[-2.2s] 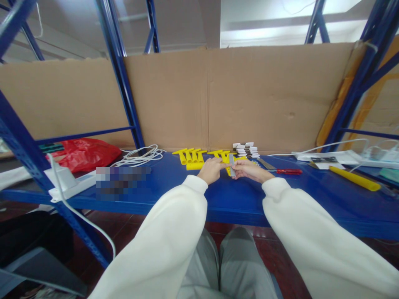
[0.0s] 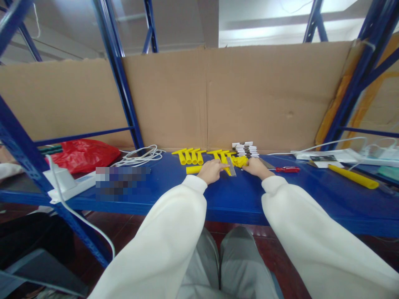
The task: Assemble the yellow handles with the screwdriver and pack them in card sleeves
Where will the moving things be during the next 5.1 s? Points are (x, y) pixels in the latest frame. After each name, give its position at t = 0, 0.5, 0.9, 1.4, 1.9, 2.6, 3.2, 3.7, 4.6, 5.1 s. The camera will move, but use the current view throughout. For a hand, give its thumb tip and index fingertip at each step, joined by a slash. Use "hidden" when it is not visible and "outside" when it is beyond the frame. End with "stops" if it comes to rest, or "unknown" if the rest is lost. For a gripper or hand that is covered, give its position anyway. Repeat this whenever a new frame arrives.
yellow clamp plate: hidden hidden hidden hidden (254, 153) (251, 153) (238, 165) (237, 166) stops
right hand: (243, 167)/(240, 166) (242, 168)/(240, 165) (245, 166)/(242, 164) (251, 165)/(247, 165) (257, 154)/(255, 152) (246, 150)/(250, 151) (235, 161)/(236, 160) (233, 162)/(236, 161) (234, 162)/(235, 160) (230, 162)/(233, 162)

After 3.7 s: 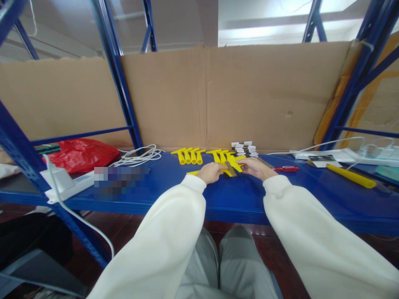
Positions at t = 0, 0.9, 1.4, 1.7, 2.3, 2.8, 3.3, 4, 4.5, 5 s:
metal scraper blade: (231, 169) (232, 170) (234, 171) (234, 171) (236, 175) (235, 176) (234, 176) (237, 180) stops
yellow clamp plate: (236, 165) (236, 165) (235, 167) (235, 164) (240, 163) (240, 164) (239, 167) (234, 173) stops
left hand: (221, 172)/(227, 168) (222, 172)/(228, 169) (223, 170)/(228, 169) (224, 170)/(229, 167) (225, 176)/(232, 174) (223, 176)/(229, 177) (225, 177)/(230, 176) (225, 177)/(227, 172) stops
right hand: (232, 162)/(235, 161) (233, 162)/(234, 160) (230, 162)/(232, 162) (232, 160)/(231, 159) (239, 160)/(240, 160) (239, 162)/(239, 160) (238, 165)/(240, 162) (233, 170)/(235, 167) stops

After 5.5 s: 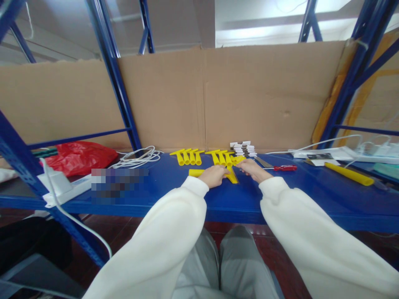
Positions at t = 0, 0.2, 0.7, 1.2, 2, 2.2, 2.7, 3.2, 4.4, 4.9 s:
yellow scraper handle: (212, 174) (212, 169) (210, 166) (209, 166) (209, 167) (210, 169) (211, 173) stops
metal scraper blade: (238, 172) (238, 169) hidden hidden hidden (232, 161) (234, 169) stops
yellow clamp plate: (233, 174) (234, 166) (229, 161) (228, 161) (229, 162) (230, 166) (231, 170) stops
left hand: (223, 176)/(229, 176) (223, 168)/(230, 168) (220, 164)/(225, 165) (218, 165)/(224, 164) (221, 165)/(225, 166) (221, 167)/(228, 163) (222, 171)/(229, 164) stops
right hand: (234, 166)/(236, 165) (235, 159)/(235, 160) (229, 163)/(228, 163) (229, 163)/(228, 164) (228, 164)/(228, 164) (226, 167)/(230, 168) (237, 163)/(238, 166) (254, 165)/(245, 158) (255, 158)/(254, 165) (253, 165)/(252, 166)

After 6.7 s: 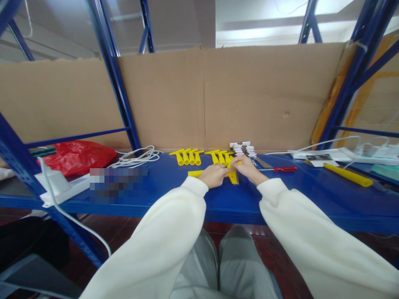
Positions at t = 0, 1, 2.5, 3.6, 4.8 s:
yellow scraper handle: (211, 174) (212, 173) (206, 170) (211, 154) (211, 179)
metal scraper blade: (238, 178) (238, 177) hidden (218, 136) hidden
yellow clamp plate: (233, 175) (234, 176) (227, 165) (217, 141) (220, 162)
left hand: (225, 174)/(232, 172) (226, 175)/(233, 172) (216, 167)/(223, 158) (220, 147)/(217, 151) (223, 168)/(223, 167)
right hand: (231, 163)/(231, 166) (231, 165)/(234, 166) (226, 166)/(230, 166) (260, 165)/(255, 168) (227, 164)/(229, 166)

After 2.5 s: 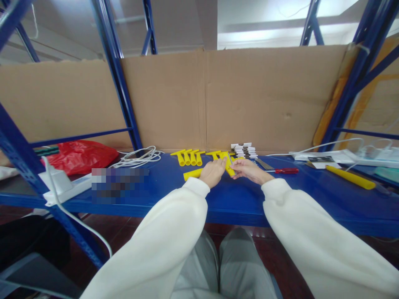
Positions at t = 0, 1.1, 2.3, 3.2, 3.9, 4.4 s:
yellow scraper handle: (208, 171) (212, 155) (212, 180) (212, 180) (208, 178) (208, 178)
yellow clamp plate: (229, 166) (218, 142) (221, 163) (221, 162) (213, 158) (212, 158)
left hand: (217, 168)/(225, 159) (222, 148)/(219, 152) (224, 169)/(224, 168) (231, 166)/(225, 168) (220, 164)/(218, 164) (220, 165)/(218, 165)
right hand: (227, 167)/(231, 167) (261, 166)/(257, 169) (228, 165)/(230, 167) (227, 164)/(229, 163) (265, 161)/(271, 160) unknown

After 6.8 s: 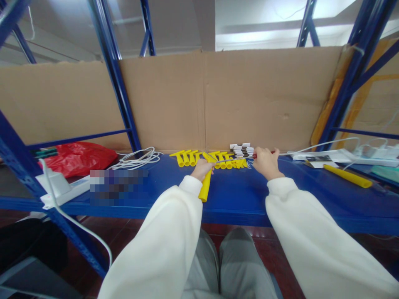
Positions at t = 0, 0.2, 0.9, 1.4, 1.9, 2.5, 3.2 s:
yellow scraper handle: (206, 179) (206, 180) (204, 179) (200, 178) stops
yellow clamp plate: (209, 159) (208, 158) (206, 160) (202, 160) stops
red-handled screwdriver: (248, 157) (246, 157) (243, 158) (240, 162) stops
left hand: (215, 165)/(214, 165) (214, 166)/(213, 166) (211, 169)/(211, 169) (208, 169)/(208, 170) (207, 171)/(206, 170) stops
right hand: (258, 158)/(253, 156) (257, 158)/(251, 155) (252, 157)/(246, 155) (247, 162)/(241, 160) (246, 162)/(243, 162) (246, 164)/(245, 160) (242, 166)/(243, 161)

